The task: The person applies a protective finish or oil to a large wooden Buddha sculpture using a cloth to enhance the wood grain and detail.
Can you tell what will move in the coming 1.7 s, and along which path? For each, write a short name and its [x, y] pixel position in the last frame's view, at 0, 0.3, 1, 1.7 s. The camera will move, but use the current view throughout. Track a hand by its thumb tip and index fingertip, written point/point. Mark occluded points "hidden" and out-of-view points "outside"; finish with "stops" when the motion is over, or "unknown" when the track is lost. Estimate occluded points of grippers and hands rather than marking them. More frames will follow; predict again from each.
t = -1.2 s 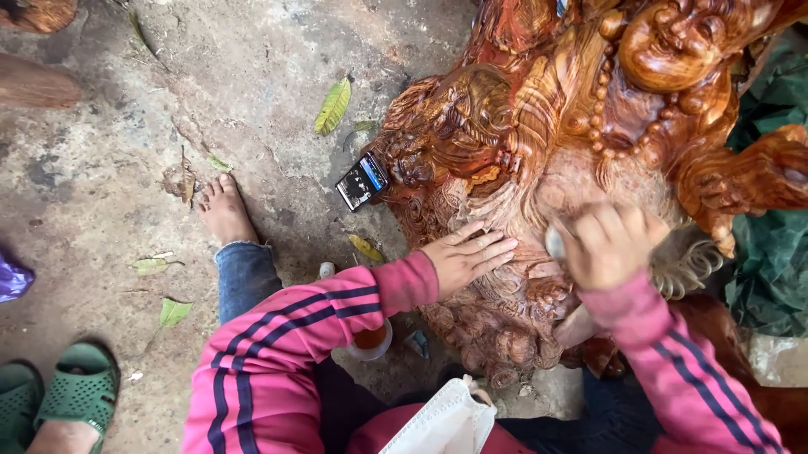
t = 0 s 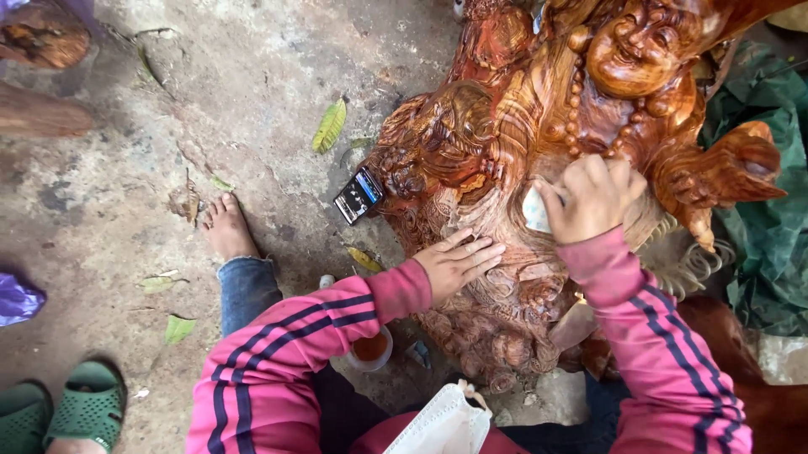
small white cloth: [537, 211] [551, 247] [548, 189] [564, 207]
right hand: [534, 180]/[560, 192] [550, 222]/[576, 238] [568, 156]/[570, 162] [577, 168]/[582, 183]

